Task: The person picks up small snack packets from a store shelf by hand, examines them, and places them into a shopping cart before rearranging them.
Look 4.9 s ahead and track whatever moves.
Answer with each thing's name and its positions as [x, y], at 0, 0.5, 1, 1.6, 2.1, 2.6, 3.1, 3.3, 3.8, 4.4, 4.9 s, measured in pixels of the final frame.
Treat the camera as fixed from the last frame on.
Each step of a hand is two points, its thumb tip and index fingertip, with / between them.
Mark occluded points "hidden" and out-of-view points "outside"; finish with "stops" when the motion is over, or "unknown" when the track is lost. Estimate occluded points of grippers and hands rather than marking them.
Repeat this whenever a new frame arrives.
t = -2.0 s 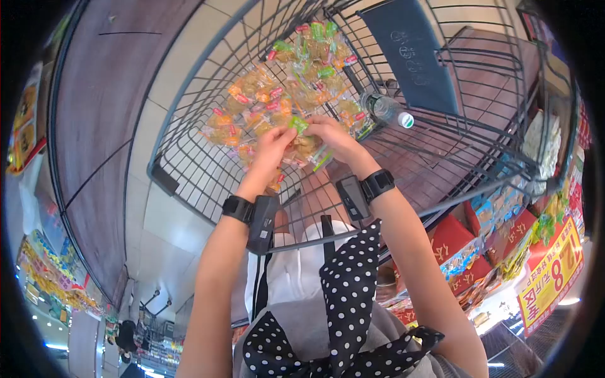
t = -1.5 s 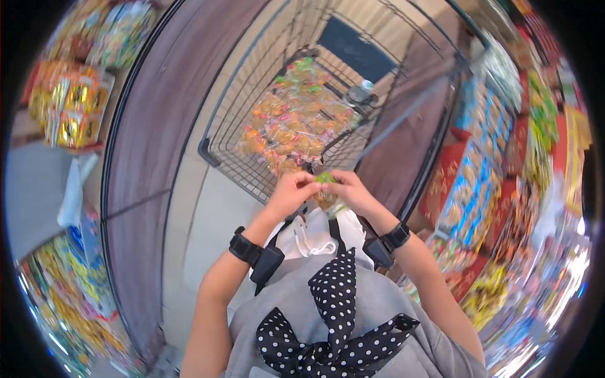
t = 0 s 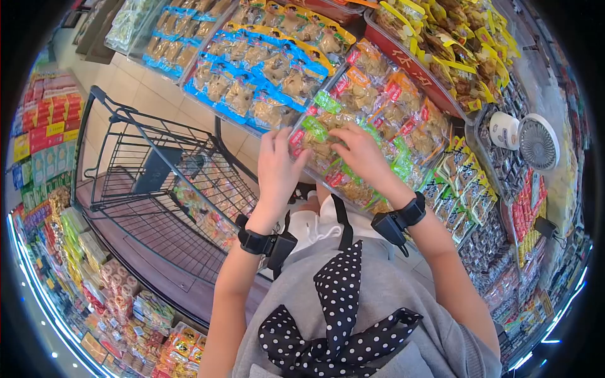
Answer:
clear snack packet with green label: hidden hidden hidden hidden hidden [228, 208] [195, 242] [194, 271] [303, 269] [347, 256] [363, 219]
clear snack packet with green label: [209, 176] [209, 176] [209, 176] [209, 176] [209, 176] [224, 177] [198, 236] [207, 272] [310, 277] [360, 257] [376, 220]
left hand: [305, 152]/[289, 130] [281, 177]/[265, 157] [230, 263]/[221, 258] [213, 274]/[212, 271] [204, 216]/[207, 215] [233, 203]/[236, 200] [195, 248]/[200, 240] [191, 277]/[189, 270] [299, 269]/[300, 260] [354, 272]/[355, 251] [368, 238]/[368, 218]
right hand: [337, 148]/[333, 135] [341, 148]/[341, 136] [223, 251]/[217, 247] [153, 236]/[150, 233] [208, 178]/[209, 173] [221, 172]/[223, 169] [193, 236]/[197, 234] [203, 272]/[205, 266] [305, 286]/[306, 269] [351, 269]/[350, 251] [378, 240]/[370, 223]

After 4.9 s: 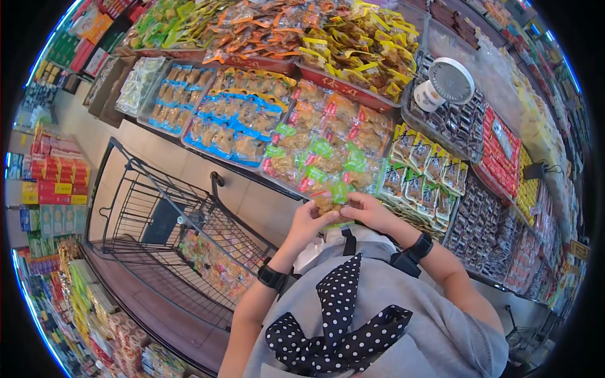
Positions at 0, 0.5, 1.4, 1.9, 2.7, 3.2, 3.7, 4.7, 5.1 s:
clear snack packet with green label: [326, 199] [325, 183] [318, 175] hidden hidden hidden hidden hidden hidden
clear snack packet with green label: [337, 198] [379, 169] [350, 144] [299, 144] hidden hidden hidden hidden hidden
left hand: [336, 214]/[333, 201] [319, 183]/[318, 162] [333, 191]/[328, 169] [304, 171]/[295, 151] [237, 295]/[227, 293] [247, 350]/[242, 346] [189, 319]/[191, 316] [222, 262]/[216, 264] [219, 270]/[212, 267]
right hand: [343, 212]/[334, 203] [388, 176]/[387, 159] [367, 143]/[368, 139] [314, 143]/[313, 136] [226, 275]/[223, 271] [158, 272]/[153, 271] [148, 263]/[144, 264] [212, 242]/[205, 236] [212, 243]/[205, 236]

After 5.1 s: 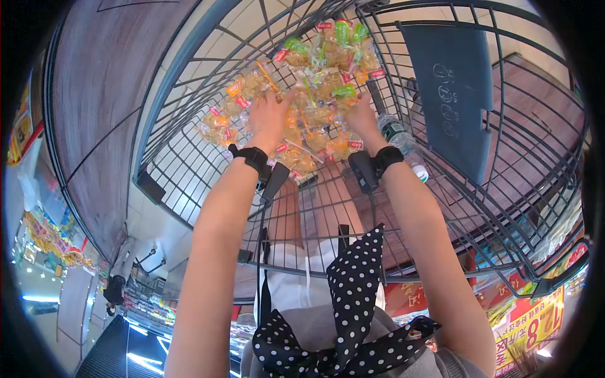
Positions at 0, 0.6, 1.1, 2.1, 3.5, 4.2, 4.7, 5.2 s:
clear snack packet with green label: hidden [279, 114] [260, 215] [294, 357] hidden hidden hidden hidden
clear snack packet with orange label: hidden [363, 105] [317, 161] hidden hidden hidden hidden hidden
left hand: [278, 112]/[288, 92] [274, 133]/[270, 123] [247, 220]/[251, 203] [284, 357]/[293, 353] [319, 354]/[326, 354] [188, 289]/[198, 280] [275, 108]/[290, 85] [291, 92]/[291, 65]
right hand: [340, 113]/[359, 99] [372, 114]/[373, 113] [340, 184]/[343, 165] [288, 362]/[295, 355] [324, 365]/[330, 361] outside [343, 65]/[342, 36] [326, 49]/[332, 13]

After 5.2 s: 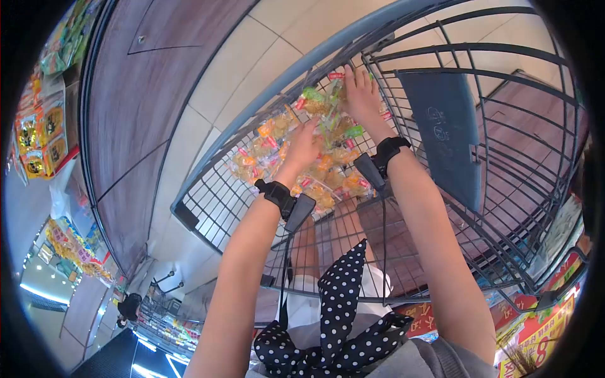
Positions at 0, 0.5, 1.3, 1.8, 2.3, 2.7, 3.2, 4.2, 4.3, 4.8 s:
clear snack packet with green label: [314, 102] [314, 102] [319, 105] [299, 157] [270, 258] [269, 335] [325, 361] hidden hidden hidden
clear snack packet with green label: hidden hidden [341, 127] [340, 146] [321, 285] outside outside outside outside outside
clear snack packet with green label: hidden hidden hidden [359, 181] [317, 290] [299, 367] [297, 374] [317, 377] outside outside
clear snack packet with green label: [341, 85] [353, 88] [369, 106] [369, 106] [369, 106] hidden hidden hidden hidden hidden
left hand: [315, 141]/[315, 117] [325, 132]/[322, 108] [321, 122]/[318, 119] [290, 175]/[281, 154] [256, 264]/[266, 255] [268, 350]/[274, 347] [330, 372]/[333, 370] outside/[353, 374] outside/[350, 374] outside/[376, 377]
right hand: [344, 101]/[347, 68] [357, 94]/[358, 81] [353, 132]/[353, 111] [352, 149]/[355, 142] [321, 278]/[331, 264] [306, 368]/[313, 362] [311, 377]/[314, 372] outside/[331, 375] outside/[335, 377] outside

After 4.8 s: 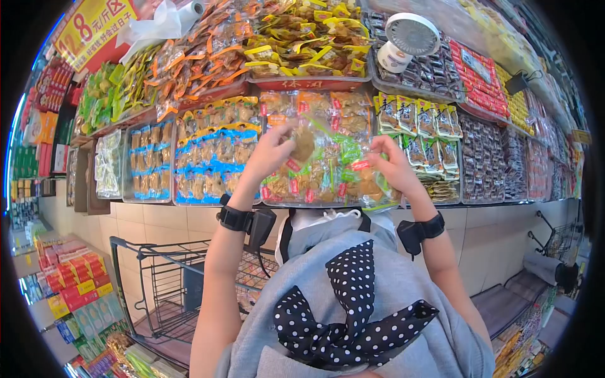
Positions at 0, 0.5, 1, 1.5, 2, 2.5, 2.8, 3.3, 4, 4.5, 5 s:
clear snack packet with green label: [303, 144] [322, 141] [347, 142] [351, 151] [358, 152] [343, 177] stops
clear snack packet with green label: [373, 184] [391, 178] [400, 174] [395, 181] [392, 172] [389, 192] [390, 181] [360, 162] [364, 168] [280, 156] [282, 178]
left hand: [294, 144]/[299, 126] [319, 149]/[319, 136] [344, 138]/[337, 125] [346, 135]/[348, 137] [353, 130]/[351, 130] [325, 173]/[320, 178] [342, 165]/[332, 173] [341, 167]/[346, 164] [342, 169]/[349, 161] [267, 151]/[269, 152] [273, 176]/[260, 177]
right hand: [369, 157]/[370, 149] [394, 151]/[396, 148] [387, 135]/[384, 130] [363, 150]/[361, 143] [364, 137]/[364, 138] [364, 174]/[369, 179] [370, 145]/[378, 152] [379, 146]/[371, 158] [378, 158]/[365, 132] [369, 150]/[365, 136] [373, 161]/[368, 152]

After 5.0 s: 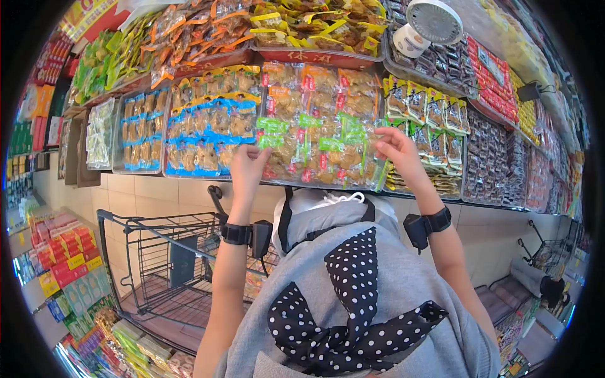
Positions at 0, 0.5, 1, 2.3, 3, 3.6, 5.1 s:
clear snack packet with green label: hidden hidden hidden [203, 322] [213, 273] [215, 290] [385, 144]
left hand: [269, 150]/[256, 151] [274, 166]/[258, 163] [268, 260]/[261, 259] [268, 351]/[269, 347] [228, 279]/[230, 277] [238, 298]/[241, 293] [345, 175]/[337, 148]
right hand: [379, 144]/[374, 134] [391, 159]/[385, 150] [331, 227]/[324, 223] [189, 310]/[190, 309] [220, 268]/[214, 274] [218, 289]/[216, 293] [399, 143]/[397, 136]

